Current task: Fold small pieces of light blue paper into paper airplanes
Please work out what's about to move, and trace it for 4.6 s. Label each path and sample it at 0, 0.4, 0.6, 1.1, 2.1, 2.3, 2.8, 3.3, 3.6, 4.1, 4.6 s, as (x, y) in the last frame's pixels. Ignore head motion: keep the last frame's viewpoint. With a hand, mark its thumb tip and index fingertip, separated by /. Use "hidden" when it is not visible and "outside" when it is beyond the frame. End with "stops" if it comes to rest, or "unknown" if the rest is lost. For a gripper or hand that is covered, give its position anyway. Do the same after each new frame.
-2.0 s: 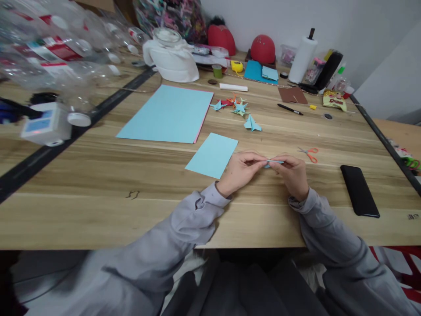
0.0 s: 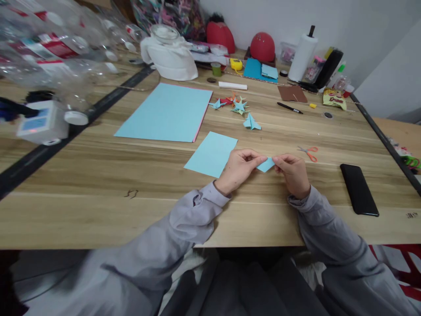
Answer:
left hand: (270, 158)/(264, 161) (270, 162)/(263, 151) (266, 158)/(260, 152) (269, 162)/(265, 158) (273, 164)/(267, 161) (273, 165)/(266, 163) (270, 161)/(268, 162) (273, 167)/(270, 159) (268, 155)/(264, 159) (268, 165)/(268, 157) (267, 161)/(269, 157)
right hand: (270, 157)/(273, 163) (269, 159)/(272, 161) (264, 163)/(268, 165) (266, 163)/(267, 158) (268, 162)/(268, 157) (266, 162)/(266, 163) (267, 160)/(268, 165) (271, 156)/(271, 163) (263, 165)/(268, 168) (269, 158)/(273, 158) (275, 153)/(269, 152)

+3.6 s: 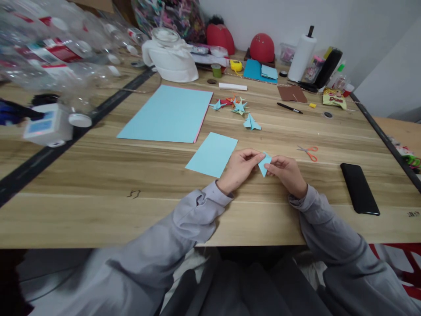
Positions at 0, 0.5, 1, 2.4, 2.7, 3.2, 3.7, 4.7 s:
small light blue folded paper: (264, 164) (271, 158) (270, 159) (268, 161) (269, 163) (272, 159) (268, 160) (268, 162)
left hand: (268, 155)/(264, 159) (269, 165)/(268, 157) (267, 161)/(269, 157) (270, 158)/(265, 156) (270, 162)/(265, 156) (269, 167)/(269, 168) (270, 161)/(265, 160) (272, 164)/(263, 159)
right hand: (263, 165)/(268, 168) (269, 158)/(273, 158) (275, 153)/(269, 152) (268, 160)/(272, 163) (268, 159)/(271, 165) (274, 154)/(274, 163) (267, 161)/(269, 155) (267, 161)/(273, 166)

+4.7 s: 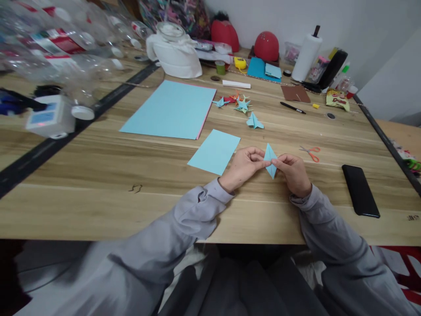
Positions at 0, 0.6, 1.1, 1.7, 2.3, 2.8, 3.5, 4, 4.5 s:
left hand: (275, 163)/(265, 158) (273, 158)/(265, 159) (272, 156)/(267, 159) (276, 159)/(268, 163) (275, 158)/(268, 161) (273, 158)/(264, 164) (272, 154)/(265, 157) (275, 162)/(266, 163) (275, 162)/(268, 165)
right hand: (270, 160)/(275, 166) (265, 164)/(272, 167) (262, 168)/(273, 170) (270, 163)/(278, 167) (273, 157)/(276, 165) (264, 165)/(269, 169) (268, 161)/(272, 169) (271, 157)/(278, 166) (262, 169)/(267, 172)

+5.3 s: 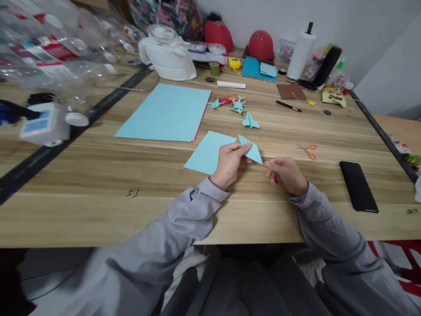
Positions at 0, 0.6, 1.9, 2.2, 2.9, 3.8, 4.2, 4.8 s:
small light blue folded paper: (251, 150) (260, 157) (265, 162) stops
left hand: (257, 144)/(251, 153) (266, 154)/(263, 157) (267, 164)/(260, 164) (268, 162)/(260, 164) (271, 165)/(264, 165) (270, 165)/(257, 164) (272, 166)/(261, 157) (274, 164)/(270, 165)
right hand: (262, 163)/(265, 168) (268, 162)/(263, 162) (266, 160)/(271, 160) (267, 160)/(272, 161) (268, 158)/(273, 159) (266, 158)/(269, 165) stops

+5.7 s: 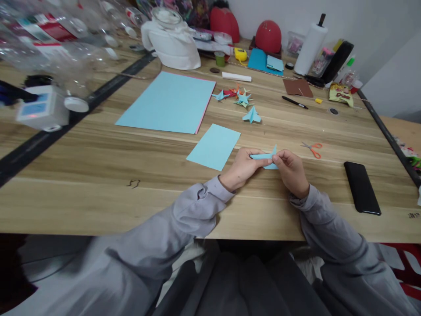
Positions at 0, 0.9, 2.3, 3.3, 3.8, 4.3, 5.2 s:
small light blue folded paper: (268, 159) (268, 158) (269, 159) (267, 151) (270, 156) (268, 155) (276, 159)

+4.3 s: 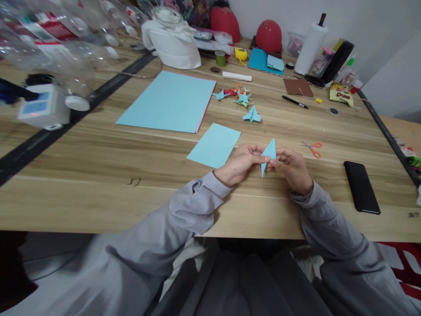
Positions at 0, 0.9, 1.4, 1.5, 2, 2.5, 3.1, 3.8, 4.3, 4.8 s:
small light blue folded paper: (268, 154) (276, 158) (279, 158) (280, 159) (276, 160) stops
right hand: (269, 162)/(269, 158) (270, 156)/(273, 160) (274, 154)/(276, 161) (273, 156)/(276, 161) (271, 159)/(273, 163) (268, 161)/(270, 163) (268, 161)/(275, 164) (270, 161)/(277, 165) (273, 155)/(275, 164) (268, 160)/(273, 165)

